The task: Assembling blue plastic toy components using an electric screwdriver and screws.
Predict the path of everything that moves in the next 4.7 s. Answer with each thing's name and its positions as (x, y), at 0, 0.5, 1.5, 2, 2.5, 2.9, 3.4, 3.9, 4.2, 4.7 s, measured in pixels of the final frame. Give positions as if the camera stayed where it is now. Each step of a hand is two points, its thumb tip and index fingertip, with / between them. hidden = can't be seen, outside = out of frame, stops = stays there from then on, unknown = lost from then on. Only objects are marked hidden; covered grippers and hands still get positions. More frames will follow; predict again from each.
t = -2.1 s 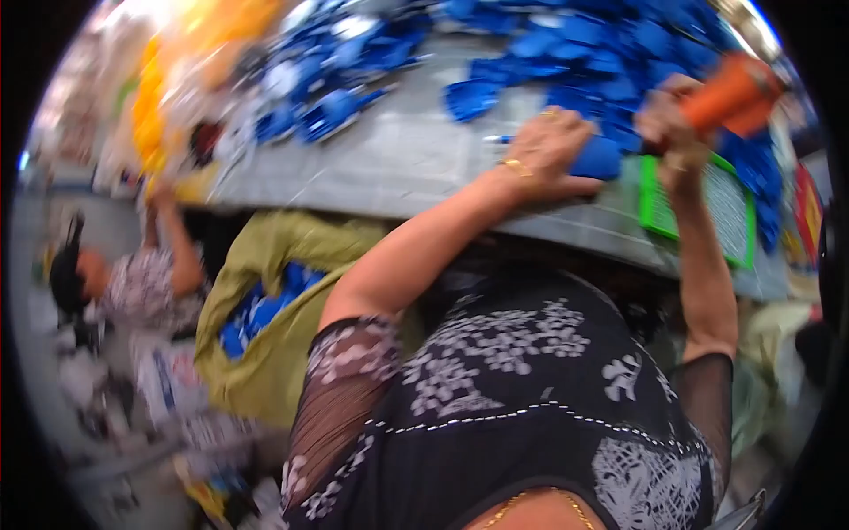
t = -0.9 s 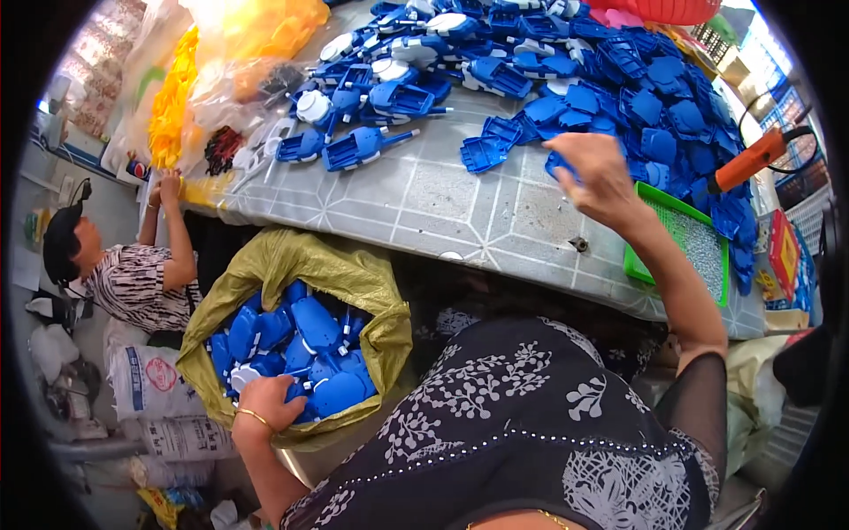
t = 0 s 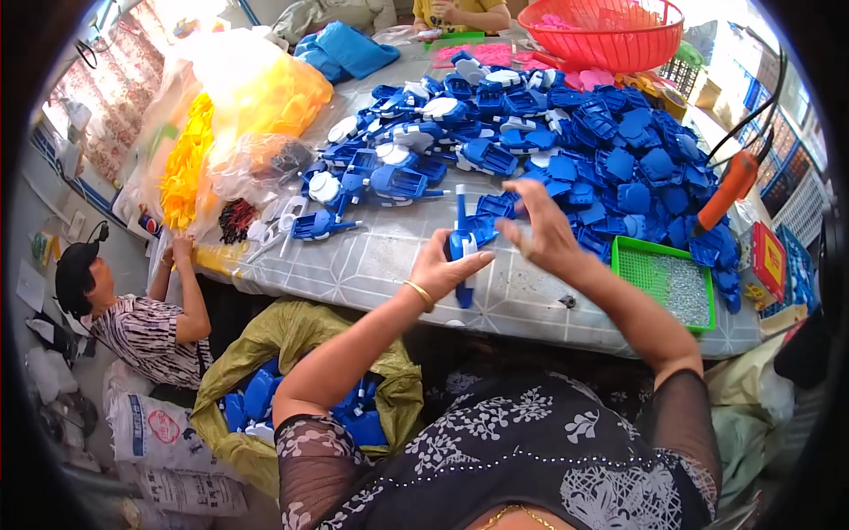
blue and white toy body: (463, 248) (541, 267) (542, 287) (542, 287) (543, 284) (546, 284) (547, 290) (540, 283) stops
blue plastic cover: hidden hidden (512, 226) (562, 262) (591, 251) (583, 260) (581, 270) (567, 272) (559, 283) (553, 287)
left hand: (490, 256)/(463, 242) (513, 303)/(496, 284) (526, 249)/(497, 219) (545, 255)/(546, 245) (543, 305)/(535, 248) (548, 309)/(540, 260) (550, 314)/(538, 271) (546, 310)/(538, 261) (548, 312)/(539, 262) (550, 312)/(544, 265)
right hand: (498, 231)/(501, 192) (556, 256)/(542, 246) (522, 231)/(525, 214) (582, 268)/(556, 250) (593, 274)/(594, 242) (584, 284)/(587, 249) (583, 292)/(584, 258) (578, 296)/(571, 260) (571, 305)/(561, 272) (570, 307)/(558, 278)

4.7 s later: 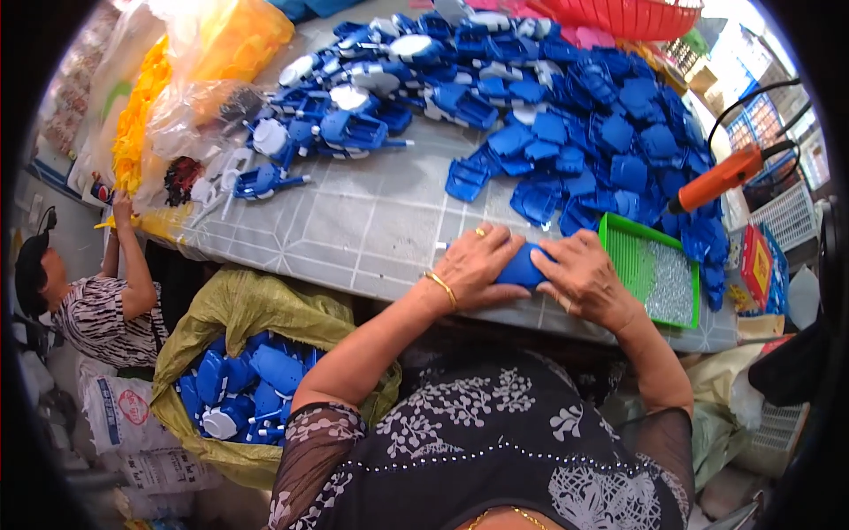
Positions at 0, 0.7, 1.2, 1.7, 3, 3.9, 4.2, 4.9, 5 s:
orange electric screwdriver: (719, 178) (719, 178) (740, 181) (702, 217) (701, 241) (704, 245) (700, 243) (720, 242) (716, 236)
right hand: (546, 289)/(537, 257) (718, 235)/(740, 232) (709, 180)/(715, 165) (653, 205)/(661, 208) (639, 235)/(651, 241) (659, 229)/(663, 236) (656, 229)/(657, 237) (682, 222)/(685, 235) (679, 217)/(684, 233)

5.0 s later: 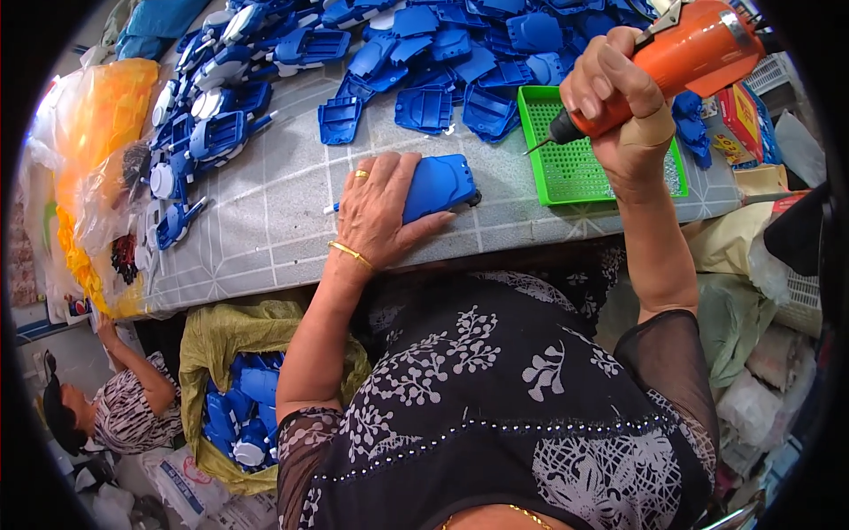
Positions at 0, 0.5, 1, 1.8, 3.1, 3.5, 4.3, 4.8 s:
orange electric screwdriver: (674, 62) (568, 41) (564, 48) (543, 51) hidden (644, 39) (683, 7) (683, 7)
blue and white toy body: (428, 187) (427, 188) (428, 187) (429, 185) (208, 320) (218, 394) hidden hidden
blue plastic cover: (450, 180) (452, 181) (453, 180) (453, 179) (217, 300) (220, 382) hidden hidden
blue and white toy body: (312, 46) (312, 46) (312, 46) (312, 46) hidden hidden (299, 49) (352, 185)
right hand: (604, 55)/(624, 77) (503, 64)/(522, 64) (501, 76)/(518, 71) (486, 71)/(510, 75) unknown

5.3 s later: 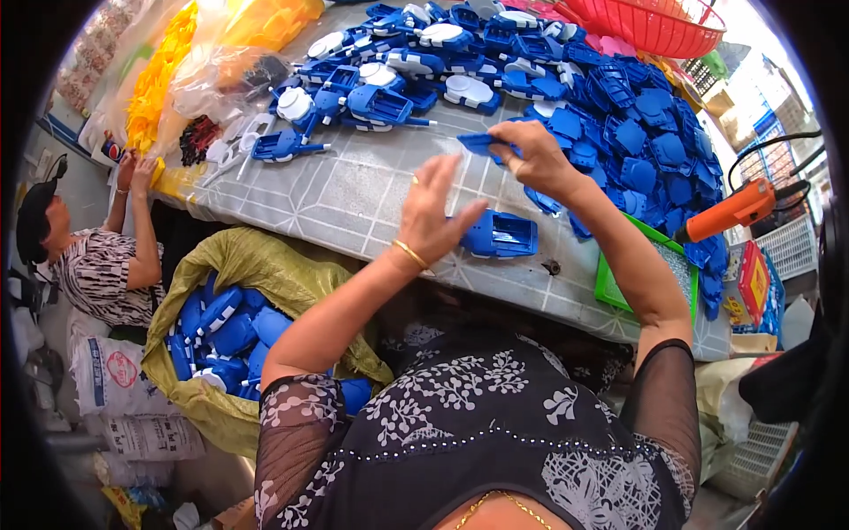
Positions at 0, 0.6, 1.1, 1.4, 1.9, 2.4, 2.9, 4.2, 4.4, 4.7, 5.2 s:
orange electric screwdriver: (730, 211) (730, 211) (730, 211) (730, 211) (730, 211) (722, 191) (725, 228) (702, 229) (702, 231) (703, 232) (712, 217)
blue and white toy body: (499, 235) (499, 235) (484, 231) (484, 234) (503, 242) (529, 245) stops
blue plastic cover: (483, 144) (529, 213) (513, 230) (512, 232) (527, 243) (553, 248) (556, 241) stops
left hand: (489, 209)/(463, 158) (517, 202)/(524, 202) (488, 262)/(487, 205) (489, 261)/(490, 207) (508, 267)/(508, 218) (535, 271)/(536, 221) (540, 265)/(541, 212) stops
right hand: (494, 152)/(487, 142) (543, 241)/(533, 197) (524, 253)/(524, 218) (524, 255)/(519, 222) (571, 245)/(574, 224) (714, 189)/(710, 173) (697, 212)/(698, 189) (644, 215)/(643, 214) (646, 216)/(647, 214) (646, 215)/(649, 216) (665, 196)/(668, 199)

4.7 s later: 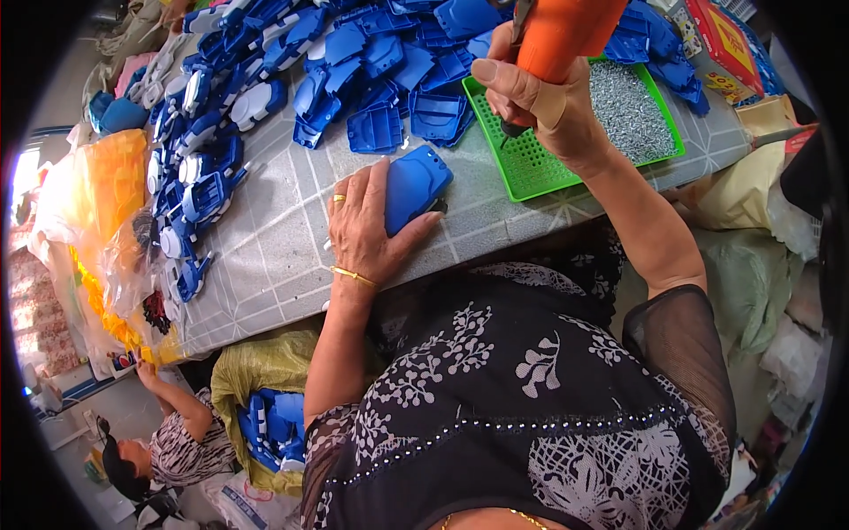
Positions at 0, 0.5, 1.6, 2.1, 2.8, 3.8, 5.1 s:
orange electric screwdriver: (564, 33) outside (431, 27) (438, 20) (576, 3) (578, 30) (462, 16)
right hand: (476, 73)/(488, 68) (453, 35)/(472, 29) (382, 80)/(407, 78) (395, 72)/(421, 71) (508, 41)/(522, 35) (487, 85)/(504, 70) (386, 90)/(410, 82)

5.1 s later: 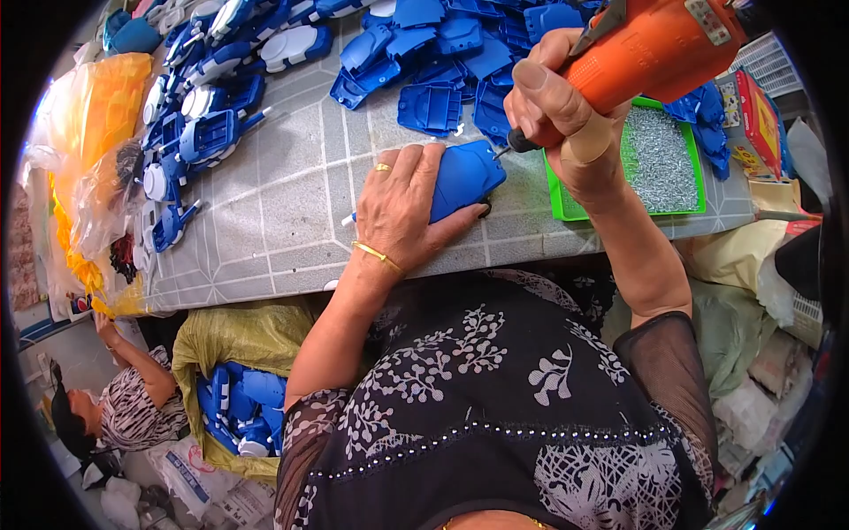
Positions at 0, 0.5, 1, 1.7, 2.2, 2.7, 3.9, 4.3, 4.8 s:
orange electric screwdriver: (643, 53) (587, 47) (633, 77) (695, 30) (746, 63) hidden hidden hidden hidden
blue and white toy body: (454, 182) (452, 181) (223, 331) hidden hidden hidden hidden hidden hidden
blue plastic cover: (479, 170) (474, 171) (229, 310) hidden hidden hidden hidden hidden hidden
blue and white toy body: (295, 48) (295, 48) (295, 48) (295, 48) (288, 26) (377, 137) (419, 200) stops
blue plastic cover: hidden hidden hidden hidden hidden hidden (399, 86) (414, 116) (453, 145)
left hand: (476, 209)/(441, 145) (475, 211)/(439, 149) (260, 336)/(207, 312) (292, 131)/(280, 95) (283, 45)/(287, 27) (361, 133)/(361, 106) (411, 176)/(368, 129) (379, 134)/(378, 127) (437, 206)/(397, 145)
right hand: (515, 75)/(532, 75) (467, 94)/(498, 99) (666, 47)/(657, 52) (631, 17)/(633, 6) (710, 76)/(743, 70) (389, 139)/(398, 80) (419, 82)/(420, 71) (421, 148)/(408, 95) (465, 180)/(450, 125)

